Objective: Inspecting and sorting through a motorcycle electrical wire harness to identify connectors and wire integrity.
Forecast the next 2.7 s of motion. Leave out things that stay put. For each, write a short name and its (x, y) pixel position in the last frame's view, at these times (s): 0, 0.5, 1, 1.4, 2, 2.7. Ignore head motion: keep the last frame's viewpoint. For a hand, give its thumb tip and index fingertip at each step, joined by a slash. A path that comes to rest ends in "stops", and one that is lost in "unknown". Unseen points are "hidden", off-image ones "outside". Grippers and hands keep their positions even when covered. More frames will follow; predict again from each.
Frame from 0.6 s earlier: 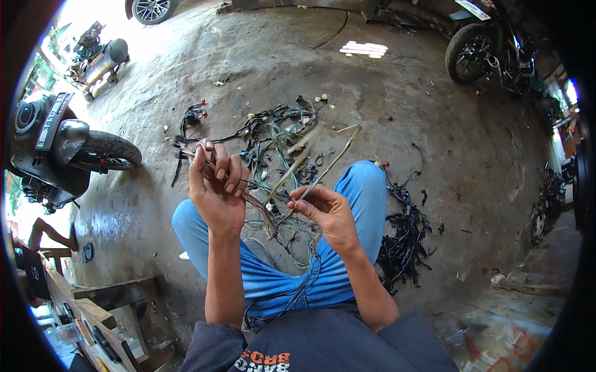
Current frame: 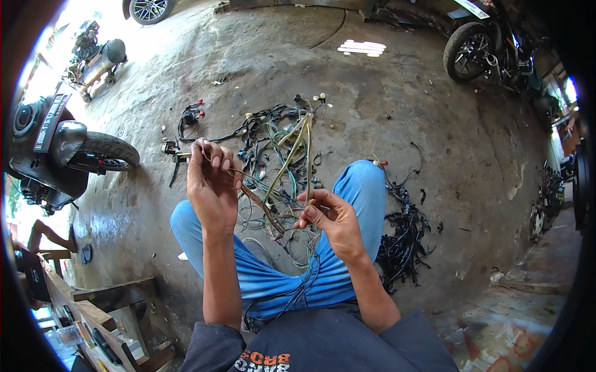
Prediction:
multicolored wire harness with black connectors: (267, 213) (268, 212) (269, 207) (266, 196) (255, 183) (265, 159)
left hand: (193, 148)/(208, 149) (192, 147)/(205, 147) (197, 146)/(220, 146) (235, 140)/(259, 125) (243, 131)/(262, 105) (242, 74)/(261, 72)
right hand: (307, 210)/(301, 198) (310, 214)/(302, 199) (309, 215)/(305, 204) (309, 205)/(307, 185) (295, 185)/(313, 156) (266, 170)/(264, 176)

